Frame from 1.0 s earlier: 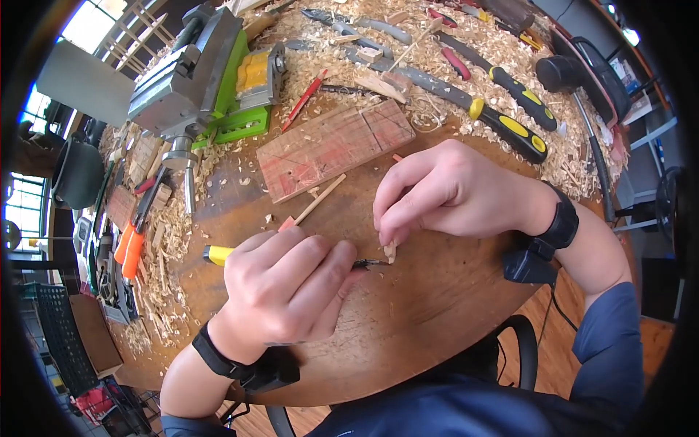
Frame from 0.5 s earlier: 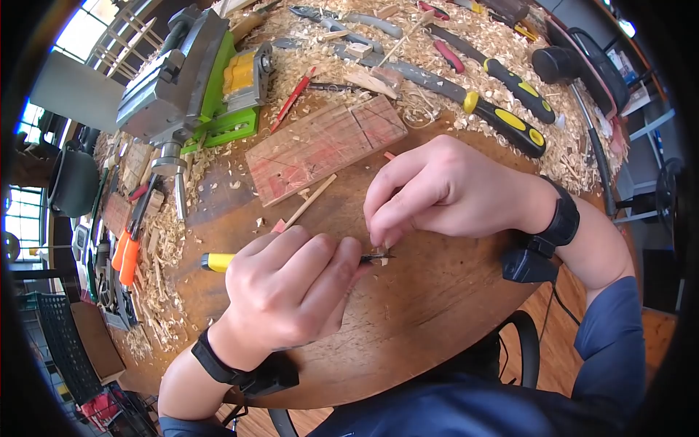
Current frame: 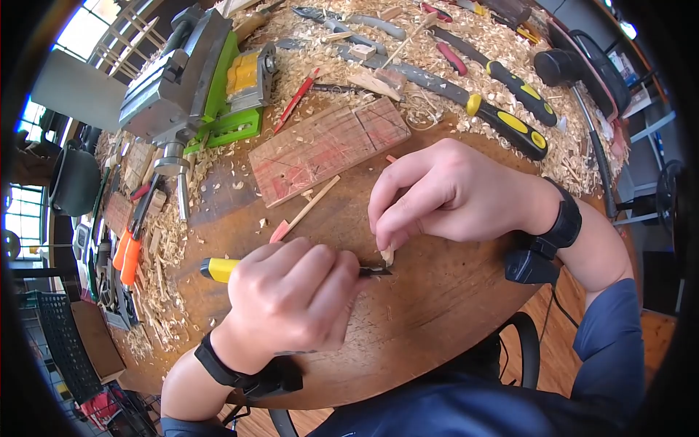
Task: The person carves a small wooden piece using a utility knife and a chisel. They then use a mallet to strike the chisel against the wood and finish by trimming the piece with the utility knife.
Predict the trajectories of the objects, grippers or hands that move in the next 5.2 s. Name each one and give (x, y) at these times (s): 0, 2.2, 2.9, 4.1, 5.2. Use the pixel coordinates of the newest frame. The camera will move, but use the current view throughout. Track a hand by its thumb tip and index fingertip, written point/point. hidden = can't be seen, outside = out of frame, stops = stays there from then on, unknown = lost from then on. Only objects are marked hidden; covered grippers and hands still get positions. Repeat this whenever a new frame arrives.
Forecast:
yellow utility knife: (295, 270) (295, 264) (302, 271) (295, 263) (291, 254)
left hand: (346, 280)/(342, 260) (346, 267)/(337, 251) (355, 282)/(352, 265) (343, 266)/(336, 252) (338, 267)/(333, 236)

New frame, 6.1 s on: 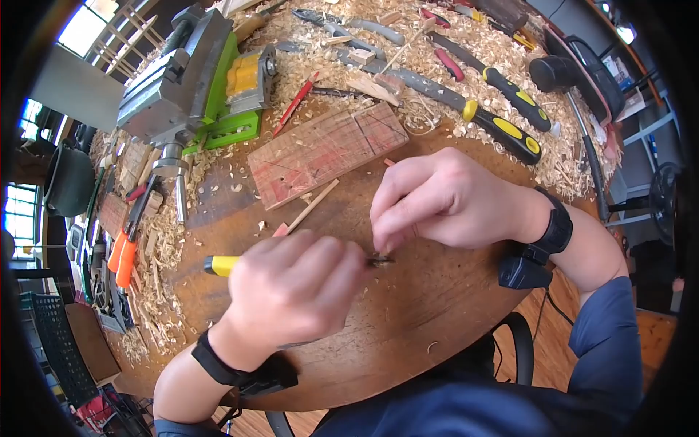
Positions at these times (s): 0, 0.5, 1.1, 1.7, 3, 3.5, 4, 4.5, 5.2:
yellow utility knife: (298, 264) (287, 258) (288, 260) (299, 265) (296, 267) (305, 279) (303, 267) (314, 278) (313, 275)
left hand: (349, 268)/(344, 255) (329, 276)/(322, 248) (335, 274)/(331, 245) (344, 272)/(341, 246) (344, 266)/(336, 249) (354, 280)/(349, 262) (348, 271)/(344, 253) (360, 280)/(360, 261) (357, 274)/(360, 266)

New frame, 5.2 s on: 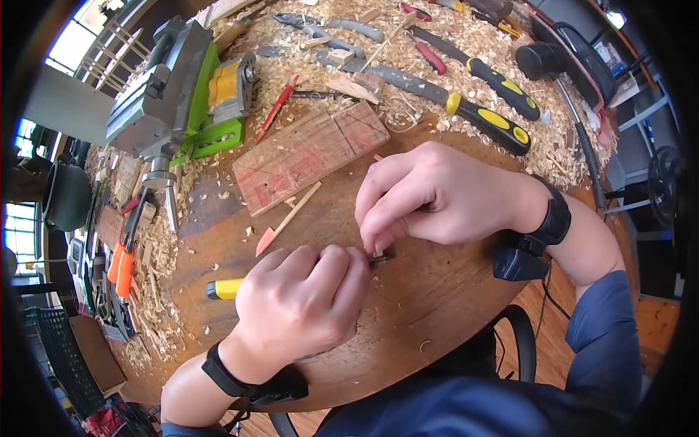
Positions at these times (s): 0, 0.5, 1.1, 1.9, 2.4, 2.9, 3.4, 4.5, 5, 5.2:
yellow utility knife: (300, 277) (290, 274) (277, 263) (285, 265) (288, 262) (292, 263) (293, 270) (301, 271) (291, 277) (287, 271)
small carved wooden piece: (378, 250) (373, 239) (372, 231) (377, 253) (377, 257) (378, 257) (380, 256) stops
left hand: (344, 275)/(346, 267) (333, 277)/(329, 260) (316, 260)/(306, 242) (330, 266)/(321, 250) (335, 267)/(328, 252) (339, 268)/(333, 250) (343, 276)/(337, 260) (351, 276)/(349, 259) (341, 280)/(333, 269) (338, 272)/(326, 261)
right hand: (385, 240)/(377, 244) (387, 243)/(370, 238) (388, 228)/(359, 222) (393, 242)/(377, 242) (390, 248)/(375, 245) (388, 250)/(376, 246) (390, 246)/(379, 247) (389, 246)/(379, 245) (394, 248)/(385, 248) (394, 250)/(386, 248)

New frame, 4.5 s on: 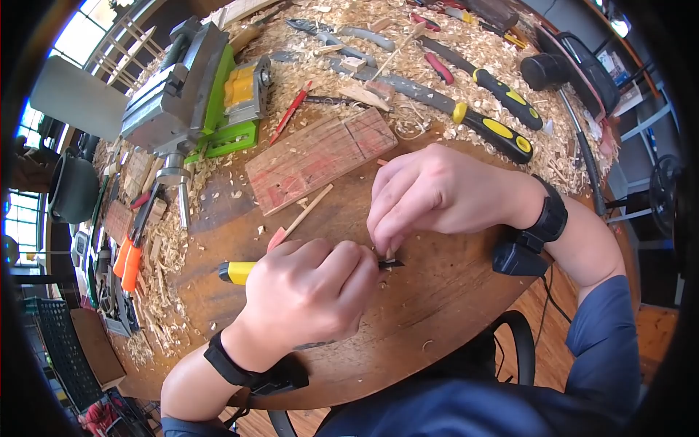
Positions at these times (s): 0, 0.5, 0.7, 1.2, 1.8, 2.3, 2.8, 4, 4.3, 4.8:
yellow utility knife: (311, 270) (301, 275) (298, 269) (304, 266) (311, 279) (298, 279) (309, 273) (306, 269) stops
left hand: (358, 276)/(357, 259) (349, 279)/(342, 268) (346, 272)/(336, 260) (348, 271)/(341, 255) (361, 279)/(356, 266) (343, 282)/(335, 269) (353, 278)/(352, 261) (348, 270)/(343, 257) (348, 269)/(342, 256) (352, 265)/(341, 250)
right hand: (396, 247)/(386, 246) (401, 250)/(392, 249) (401, 251)/(394, 249) (400, 247)/(392, 245) (398, 247)/(389, 245) (402, 245)/(395, 243) (401, 251)/(393, 246) (416, 238)/(409, 247) (410, 243)/(399, 245) (400, 244)/(388, 242)

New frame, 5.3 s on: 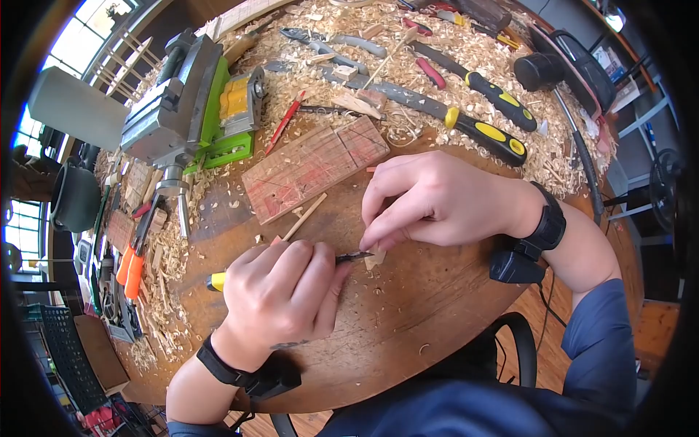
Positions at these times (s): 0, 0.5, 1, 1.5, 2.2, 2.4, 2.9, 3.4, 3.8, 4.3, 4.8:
yellow utility knife: (291, 269) (292, 270) (295, 271) (301, 280) (292, 273) (294, 272) (298, 277) (292, 274) (294, 283) (285, 271) (292, 273)
left hand: (335, 267)/(323, 253) (335, 268)/(324, 254) (339, 270)/(329, 256) (346, 278)/(340, 266) (336, 272)/(327, 256) (340, 271)/(330, 258) (343, 278)/(336, 265) (337, 276)/(328, 262) (340, 285)/(330, 275) (329, 270)/(318, 260) (340, 270)/(329, 261)

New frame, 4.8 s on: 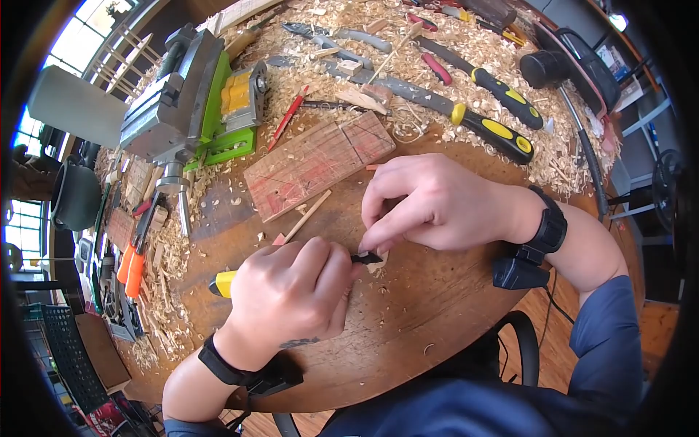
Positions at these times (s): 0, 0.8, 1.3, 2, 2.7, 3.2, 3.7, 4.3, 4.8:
yellow utility knife: (296, 272) (298, 279) (284, 265) (300, 263) (304, 264) (305, 272) (297, 269) (308, 273) (310, 274)
small carved wooden piece: (378, 259) (378, 255) (375, 245) (383, 247) (379, 248) (375, 245) (376, 249) (377, 246) (378, 239)
left hand: (345, 269)/(333, 260) (342, 282)/(334, 269) (321, 262)/(307, 253) (339, 274)/(341, 246) (352, 263)/(350, 236) (350, 268)/(351, 246) (336, 271)/(339, 244) (344, 271)/(351, 244) (351, 272)/(355, 259)
right hand: (385, 246)/(374, 247) (386, 243)/(373, 248) (385, 237)/(378, 231) (378, 231)/(380, 231) (362, 232)/(364, 226) (358, 231)/(356, 225) stops

